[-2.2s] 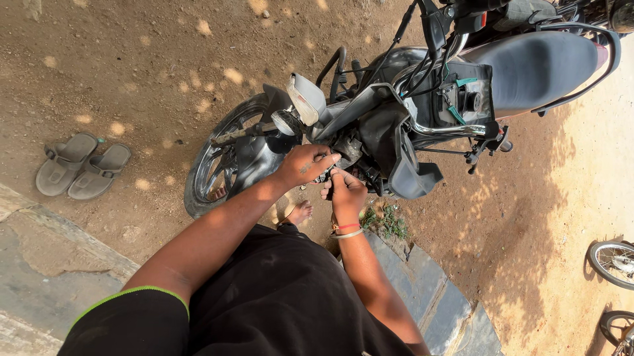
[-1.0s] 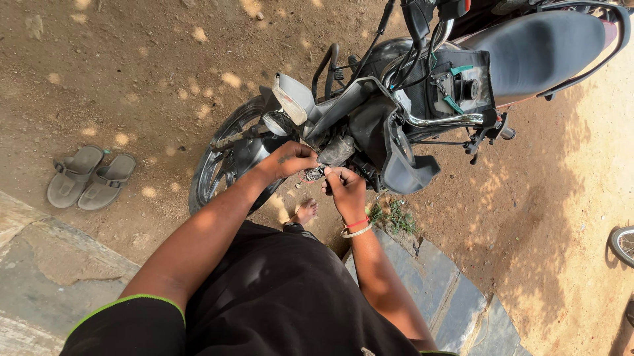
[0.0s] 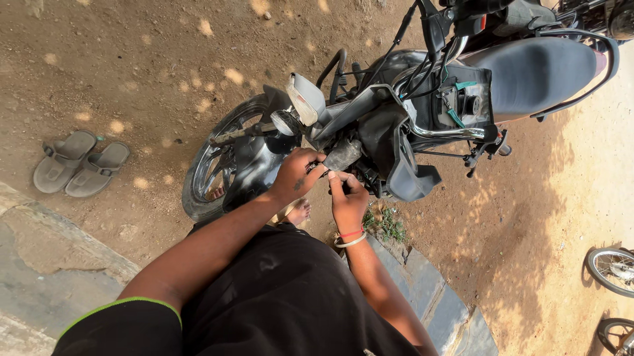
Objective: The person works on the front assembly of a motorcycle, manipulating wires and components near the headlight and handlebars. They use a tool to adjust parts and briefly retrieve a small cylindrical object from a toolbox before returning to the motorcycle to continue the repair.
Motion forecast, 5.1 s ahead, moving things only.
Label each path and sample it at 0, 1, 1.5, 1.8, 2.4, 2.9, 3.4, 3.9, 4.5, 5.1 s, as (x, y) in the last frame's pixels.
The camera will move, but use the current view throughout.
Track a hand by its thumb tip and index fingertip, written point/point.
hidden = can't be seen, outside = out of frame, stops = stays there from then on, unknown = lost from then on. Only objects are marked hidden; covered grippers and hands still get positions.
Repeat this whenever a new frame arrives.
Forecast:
left hand: (321, 169)/(321, 159) (321, 165)/(321, 151) (317, 162)/(307, 150) (315, 169)/(311, 160) (314, 160)/(315, 164) (320, 162)/(320, 166) (316, 157)/(316, 156) (319, 163)/(317, 157) (321, 159)/(313, 154) (319, 161)/(316, 158)
right hand: (332, 174)/(331, 176) (332, 175)/(330, 162) (323, 168)/(326, 159) (323, 164)/(325, 155) (329, 168)/(328, 158) (324, 174)/(328, 162) (327, 172)/(329, 154) (327, 160)/(327, 152) (333, 174)/(330, 157) (332, 170)/(330, 154)

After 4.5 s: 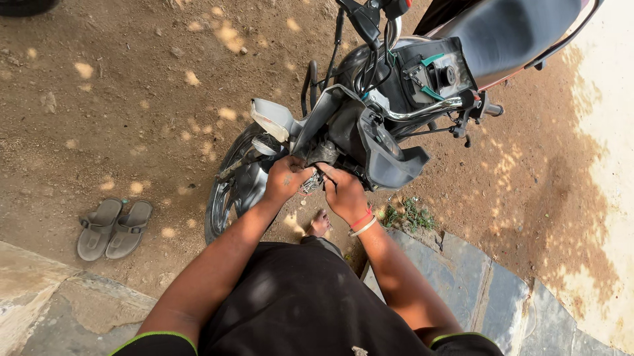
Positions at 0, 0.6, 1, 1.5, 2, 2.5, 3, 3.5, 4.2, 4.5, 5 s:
wiring bundle with connectors and grey rubber sleeve: (318, 166) (316, 163) (319, 165) (318, 168) (318, 166) (316, 168) (318, 165) (316, 169) (309, 167) (303, 172) (303, 172)
left hand: (312, 168)/(306, 166) (312, 170)/(309, 169) (313, 164)/(314, 170) (316, 171)/(317, 178) (311, 173)/(309, 174) (308, 171)/(305, 174) (308, 183)/(308, 172) (307, 171)/(306, 175) (301, 187)/(301, 176) (293, 180)/(299, 179) (292, 181)/(294, 184)
right hand: (326, 180)/(319, 164) (323, 176)/(318, 162) (321, 180)/(322, 166) (324, 181)/(321, 183) (319, 182)/(319, 187) (323, 184)/(320, 185) (313, 175)/(314, 174) (319, 175)/(318, 168) (315, 175)/(310, 168) (318, 187)/(313, 180) (300, 183)/(305, 189)

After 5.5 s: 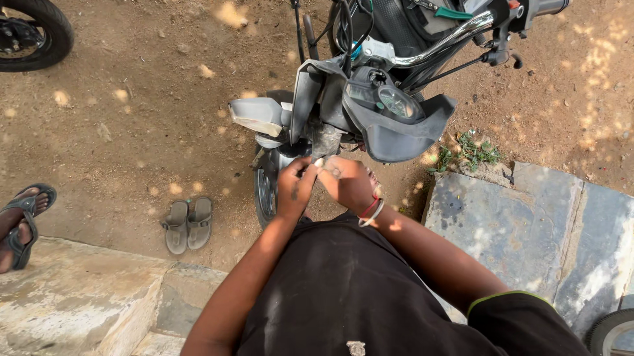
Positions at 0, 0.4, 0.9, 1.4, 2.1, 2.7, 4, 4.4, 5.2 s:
left hand: (316, 165)/(317, 160) (308, 162)/(307, 160) (313, 156)/(311, 158) (313, 163)/(309, 157) (314, 161)/(316, 163) (330, 159)/(324, 158) (302, 153)/(305, 154) (303, 146)/(307, 157) (338, 155)/(310, 132)
right hand: (318, 171)/(327, 175) (305, 160)/(307, 162) (333, 165)/(322, 152) (330, 163)/(320, 152) (316, 167)/(325, 165) (339, 211)/(341, 211) (444, 174)/(435, 165) (404, 186)/(390, 178) (331, 120)/(332, 124)

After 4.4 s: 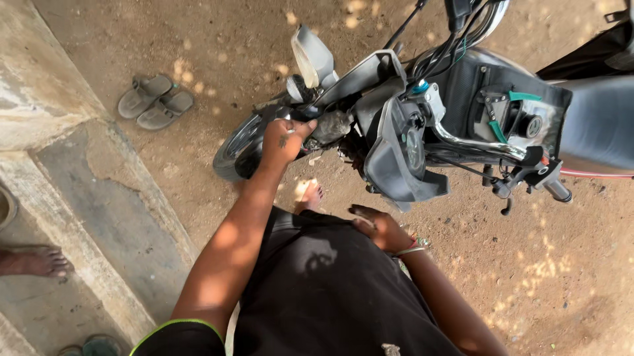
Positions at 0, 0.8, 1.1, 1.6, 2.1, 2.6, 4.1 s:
left hand: (313, 123)/(307, 135) (331, 155)/(329, 118) (340, 154)/(341, 126) (341, 141)/(342, 123) (307, 127)/(306, 136) (307, 128)/(302, 134) (312, 132)/(316, 136)
right hand: (354, 225)/(349, 211) (352, 125)/(349, 129) (343, 137)/(350, 129) (330, 132)/(342, 120) (340, 128)/(339, 128) (327, 124)/(317, 130) (332, 131)/(323, 134)

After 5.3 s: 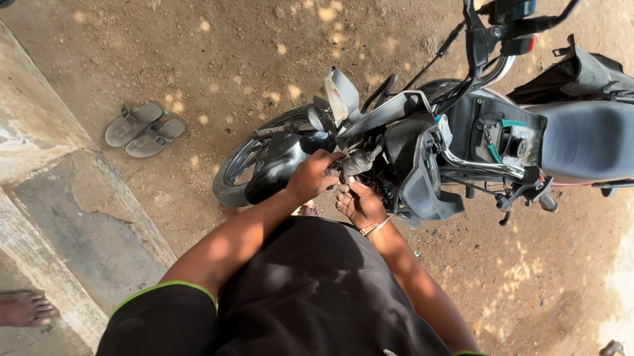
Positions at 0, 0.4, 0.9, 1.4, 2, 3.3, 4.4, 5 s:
wiring bundle with connectors and grey rubber sleeve: (353, 165) (359, 168) (358, 169) (360, 169) (357, 171) (321, 157) (309, 150) (305, 149)
left hand: (338, 181)/(343, 154) (342, 180)/(347, 157) (343, 169)/(348, 158) (346, 164)/(355, 159) (355, 162)/(356, 162) (334, 150)/(334, 151) (314, 139)/(316, 143) (298, 149)/(295, 153)
right hand: (350, 178)/(346, 180) (357, 178)/(353, 187) (354, 173)/(351, 175) (360, 176)/(362, 171) (362, 172)/(364, 175) (334, 148)/(330, 145) (312, 164)/(304, 165) (309, 159)/(298, 161)

